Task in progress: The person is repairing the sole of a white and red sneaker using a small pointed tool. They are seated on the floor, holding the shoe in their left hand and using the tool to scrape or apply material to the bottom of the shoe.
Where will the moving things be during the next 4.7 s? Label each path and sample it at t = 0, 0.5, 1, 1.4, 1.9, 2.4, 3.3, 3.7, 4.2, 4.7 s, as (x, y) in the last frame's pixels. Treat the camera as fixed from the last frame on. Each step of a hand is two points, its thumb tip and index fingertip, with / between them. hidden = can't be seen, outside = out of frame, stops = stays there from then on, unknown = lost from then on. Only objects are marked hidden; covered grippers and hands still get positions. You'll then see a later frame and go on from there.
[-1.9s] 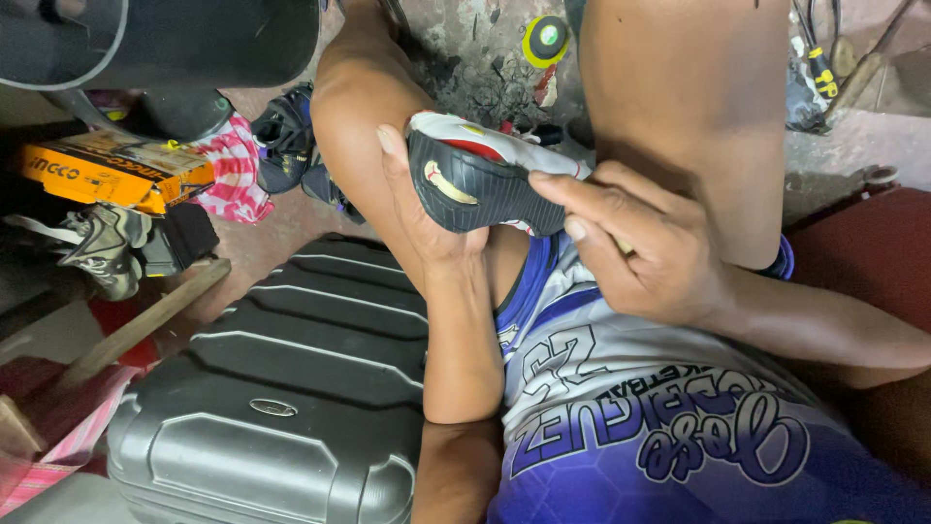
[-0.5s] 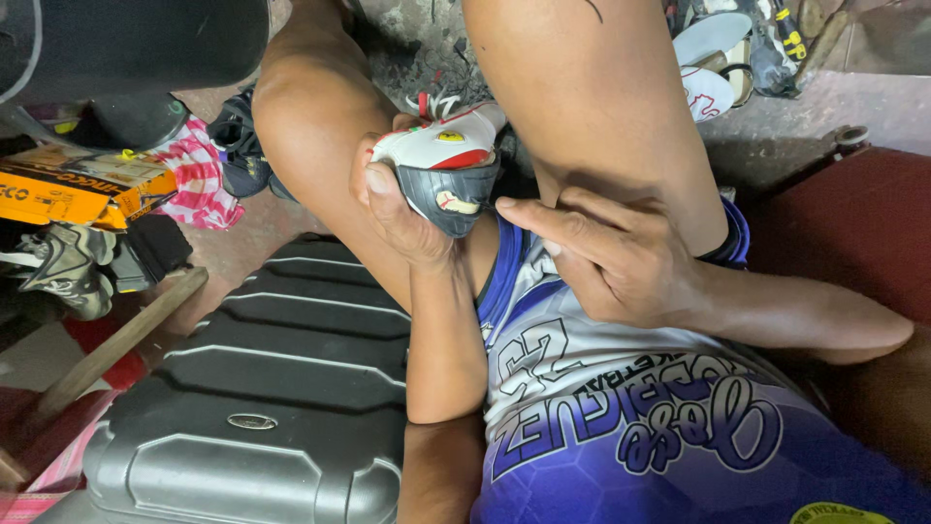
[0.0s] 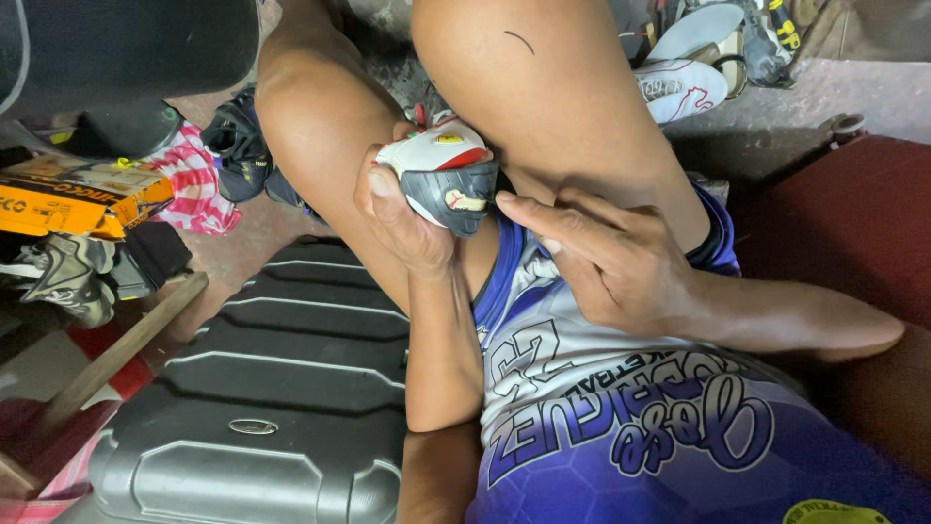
white and red sneaker with black sole: (442, 175) (446, 172) (450, 169) (447, 168) (449, 169) (447, 169) (444, 169) (432, 167) (419, 157) (424, 172)
left hand: (368, 174)/(425, 156) (379, 178)/(435, 150) (384, 172)/(436, 136) (384, 172)/(432, 133) (384, 173)/(429, 133) (379, 172)/(429, 129) (376, 173)/(422, 131) (346, 172)/(408, 121) (331, 165)/(372, 96) (342, 205)/(359, 124)
right hand: (551, 238)/(513, 195) (557, 235)/(521, 190) (565, 226)/(520, 178) (547, 225)/(511, 174) (551, 227)/(508, 177) (547, 225)/(505, 173) (554, 211)/(491, 174) (538, 203)/(468, 171) (503, 178)/(435, 151) (529, 124)/(487, 113)

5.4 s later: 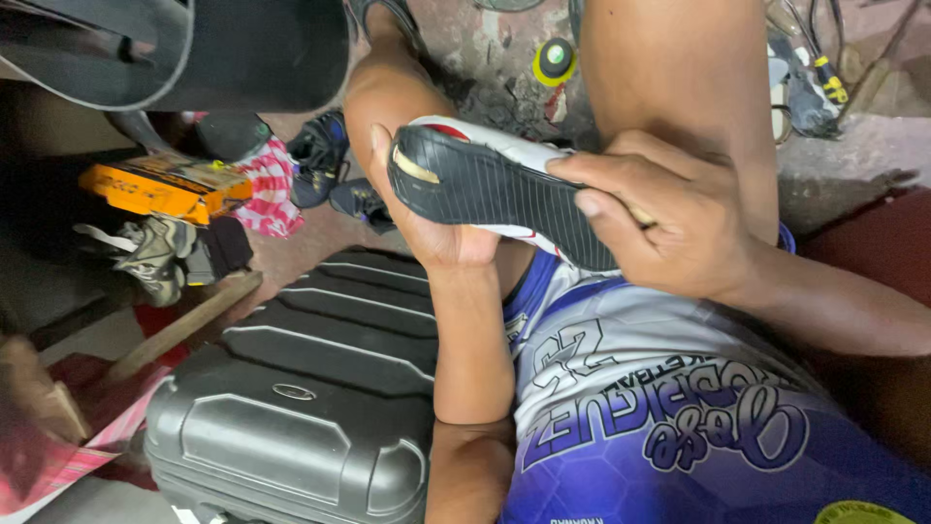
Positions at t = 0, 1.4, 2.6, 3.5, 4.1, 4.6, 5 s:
white and red sneaker with black sole: (495, 189) (522, 98) (447, 70) (437, 77) (442, 83) (439, 94) (439, 100)
small pointed blade tool: (637, 214) hidden (551, 160) hidden hidden hidden hidden
left hand: (368, 138)/(419, 131) (462, 125)/(486, 86) (427, 140)/(459, 92) (451, 164)/(445, 119) (445, 161)/(444, 115) (429, 160)/(450, 114) (424, 159)/(455, 111)
right hand: (582, 192)/(562, 160) (683, 28)/(683, 1) (583, 199)/(561, 154) (576, 202)/(549, 157) (592, 190)/(541, 157) (591, 164)/(528, 162) (594, 156)/(522, 158)

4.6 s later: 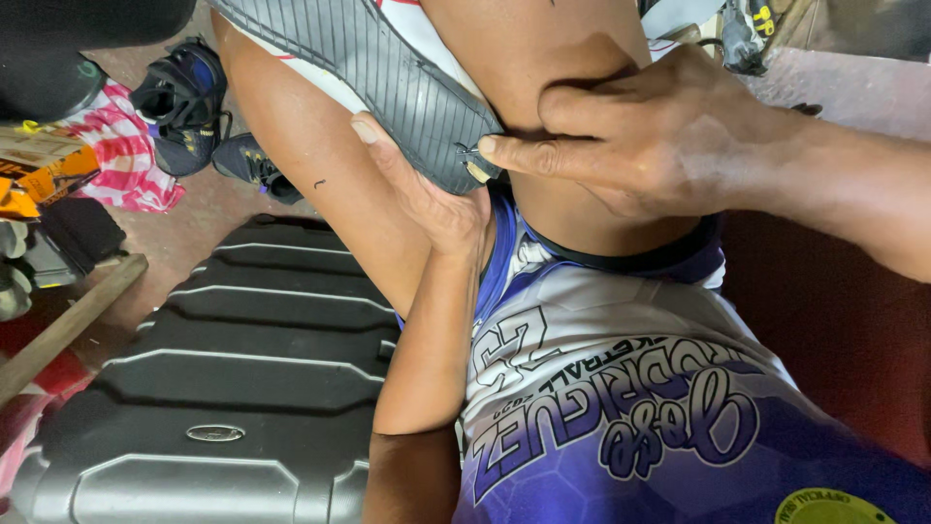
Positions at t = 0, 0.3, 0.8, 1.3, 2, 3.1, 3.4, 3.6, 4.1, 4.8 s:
white and red sneaker with black sole: (371, 58) (372, 66) (381, 62) (375, 63) (390, 45) (407, 5) (400, 2) outside (407, 7) outside
small pointed blade tool: hidden hidden hidden hidden (523, 122) (531, 115) (544, 124) stops
left hand: (366, 145)/(386, 83) (359, 144)/(392, 79) (395, 142)/(377, 88) (351, 132)/(393, 67) (325, 77)/(341, 1) (362, 53)/outside (355, 54)/outside (353, 62)/outside (354, 54)/outside (364, 74)/(345, 9)
right hand: (569, 154)/(496, 154) (572, 142)/(487, 148) (666, 127)/(648, 131) (614, 126)/(588, 134) (593, 156)/(549, 114) (568, 161)/(532, 116) (572, 171)/(541, 124) (570, 179)/(538, 131) (588, 178)/(558, 135) (574, 186)/(542, 132)

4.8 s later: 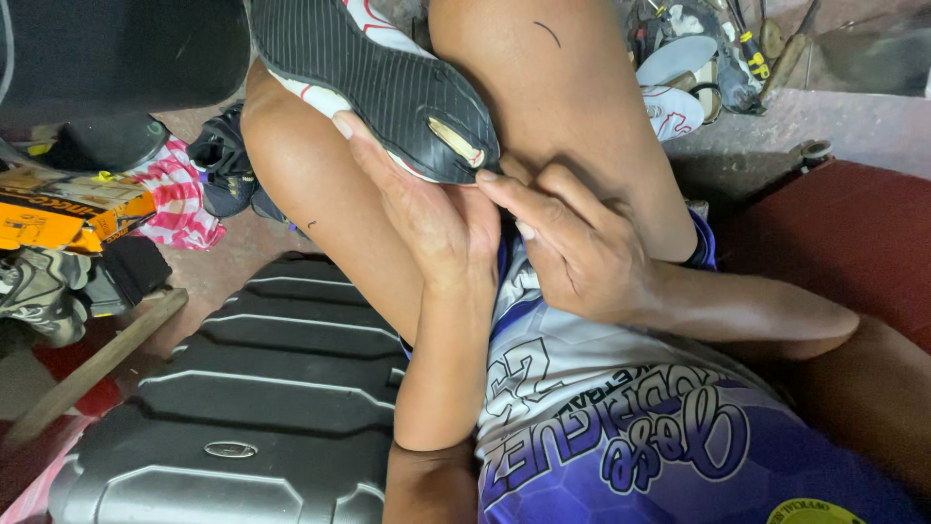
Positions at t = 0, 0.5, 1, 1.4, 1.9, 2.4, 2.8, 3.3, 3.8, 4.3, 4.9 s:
small pointed blade tool: (498, 170) (507, 174) (517, 177) (517, 175) (518, 175) (520, 179) (525, 177) (521, 188) (523, 181) (526, 176) (529, 177)
left hand: (351, 135)/(339, 82) (379, 151)/(413, 101) (392, 121)/(354, 84) (385, 121)/(333, 85) (371, 145)/(379, 93) (382, 148)/(385, 100) (393, 153)/(397, 108) (374, 146)/(381, 94) (362, 129)/(359, 72) (376, 142)/(369, 88) (414, 163)/(387, 124)
right hand: (531, 220)/(494, 177) (554, 193)/(518, 151) (552, 218)/(522, 189) (536, 214)/(504, 184) (539, 221)/(505, 180) (539, 220)/(506, 182) (541, 211)/(503, 170) (588, 223)/(549, 182) (551, 225)/(520, 187) (547, 224)/(515, 184) (545, 219)/(512, 179)

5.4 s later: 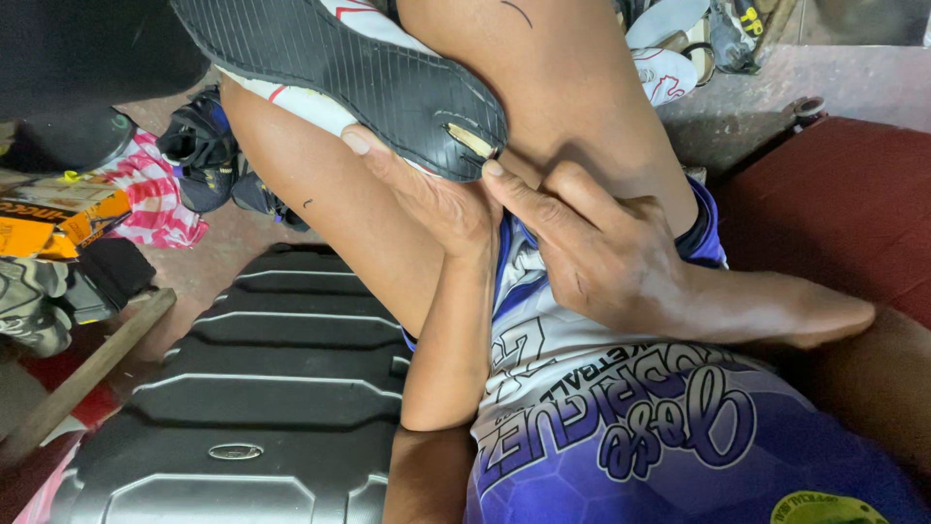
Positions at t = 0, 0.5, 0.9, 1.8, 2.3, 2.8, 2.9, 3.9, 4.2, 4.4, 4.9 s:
white and red sneaker with black sole: (337, 61) (341, 72) (318, 94) (319, 85) (311, 83) (294, 96) (291, 97) (297, 94) (298, 94) (297, 97) (280, 111)
small pointed blade tool: (518, 167) (524, 170) (521, 193) (512, 179) (509, 179) (521, 187) (523, 184) (509, 169) (505, 163) (506, 166) (521, 174)
left hand: (398, 158)/(369, 117) (387, 158)/(372, 113) (417, 163)/(348, 156) (412, 163)/(360, 136) (396, 158)/(388, 124) (379, 163)/(416, 122) (380, 167)/(420, 124) (385, 155)/(438, 126) (388, 154)/(439, 129) (386, 154)/(432, 130) (383, 181)/(410, 125)
right hand: (540, 221)/(501, 172) (553, 225)/(514, 177) (550, 239)/(511, 200) (532, 222)/(491, 183) (531, 224)/(488, 178) (547, 236)/(507, 192) (545, 232)/(508, 190) (528, 212)/(487, 164) (521, 208)/(485, 158) (523, 211)/(484, 160) (538, 217)/(499, 182)

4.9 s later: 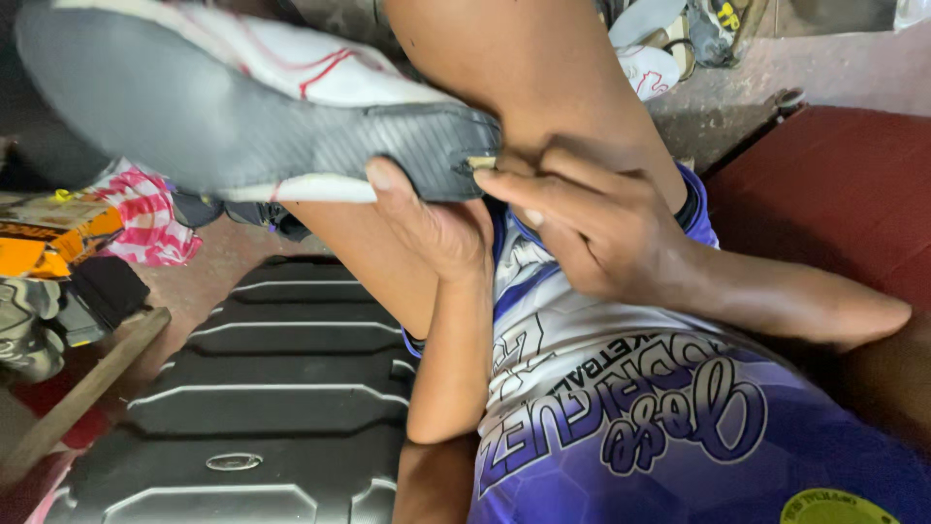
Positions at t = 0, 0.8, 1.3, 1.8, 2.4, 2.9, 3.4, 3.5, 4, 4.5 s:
white and red sneaker with black sole: (269, 109) (295, 149) (318, 183) (328, 165) (348, 168) (359, 163) (372, 181) (384, 193) (450, 165) (444, 171)
left hand: (375, 179)/(402, 123) (417, 224)/(356, 213) (469, 201)/(366, 109) (470, 193)/(374, 101) (472, 185)/(366, 126) (474, 172)/(368, 120) (482, 179)/(363, 137) (487, 179)/(373, 148) (502, 164)/(406, 148) (500, 160)/(403, 157)
right hand: (533, 211)/(493, 176) (528, 210)/(488, 171) (559, 198)/(507, 173) (525, 207)/(482, 168) (524, 199)/(482, 161) (516, 196)/(477, 152) (528, 201)/(484, 160) (534, 213)/(488, 168) (535, 206)/(493, 152) (514, 194)/(475, 147)

